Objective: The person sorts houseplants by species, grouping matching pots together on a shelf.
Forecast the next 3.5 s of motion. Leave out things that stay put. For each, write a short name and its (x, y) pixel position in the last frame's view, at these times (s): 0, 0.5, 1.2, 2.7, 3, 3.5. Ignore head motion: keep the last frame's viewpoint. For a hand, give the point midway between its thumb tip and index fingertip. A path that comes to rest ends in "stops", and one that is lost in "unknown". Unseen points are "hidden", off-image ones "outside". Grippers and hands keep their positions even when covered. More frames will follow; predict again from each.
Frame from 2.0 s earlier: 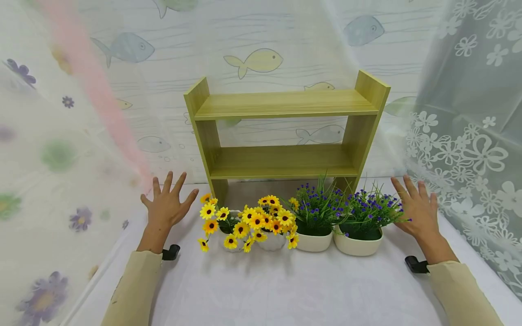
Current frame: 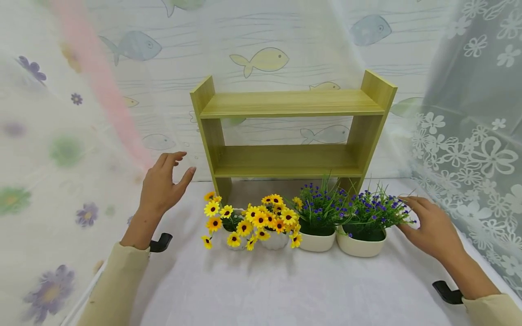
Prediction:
purple flowering plant in oval cream pot: (365, 227) (365, 227) (365, 227) (391, 196) (390, 178) (375, 143)
left hand: (188, 162) (189, 143) (205, 122) (203, 117) stops
right hand: (397, 212) (396, 223) (379, 247) (405, 221) (405, 204) (395, 168)

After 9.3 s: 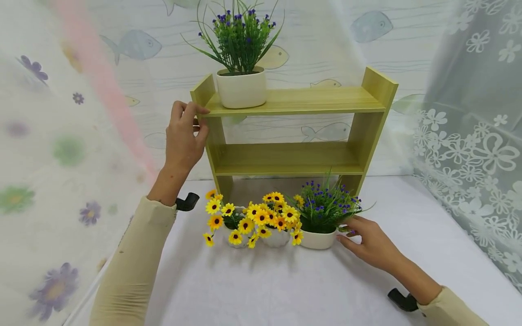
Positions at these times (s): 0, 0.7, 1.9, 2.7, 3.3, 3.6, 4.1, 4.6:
purple flowering plant in oval cream pot: (320, 220) (326, 215) (340, 166) (340, 85) (326, 62) stops
right hand: (333, 234) (332, 232) (353, 181) (358, 109) (344, 80) (342, 74) (342, 73) (352, 67)

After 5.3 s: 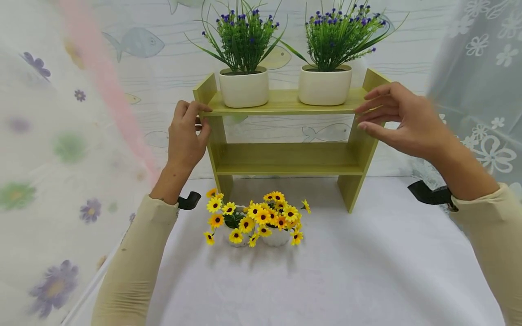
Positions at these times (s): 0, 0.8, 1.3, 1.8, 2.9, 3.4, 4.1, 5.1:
dense yellow sunflowers in ribbed white pot: (277, 220) (277, 220) (277, 220) (277, 220) (277, 220) (277, 220) (293, 200) (317, 154)
right hand: (361, 116) (340, 180) (316, 205) (296, 218) (282, 221) (283, 220) (300, 202) (328, 159)

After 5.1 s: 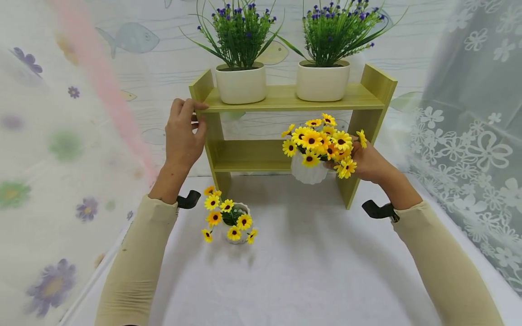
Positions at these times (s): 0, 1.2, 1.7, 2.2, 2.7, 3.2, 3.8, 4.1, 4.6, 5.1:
dense yellow sunflowers in ribbed white pot: (315, 151) (315, 139) stops
right hand: (325, 155) (324, 137) (326, 140) (328, 160) (317, 187) (277, 210) (250, 226) (245, 228) (246, 225) (239, 224)

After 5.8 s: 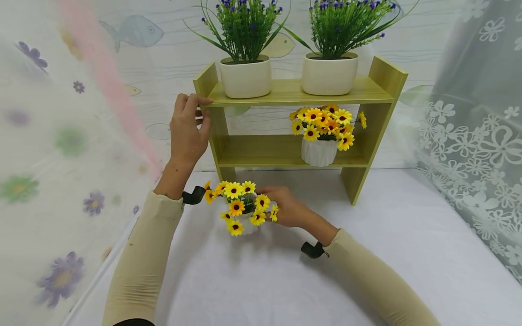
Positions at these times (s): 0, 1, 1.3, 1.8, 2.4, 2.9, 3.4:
sparse yellow sunflowers in ribbed white pot: (245, 207) (252, 164) (250, 158) (250, 146) (250, 139) stops
right hand: (250, 210) (264, 159) (265, 153) (270, 148) (267, 137) (268, 138) unknown

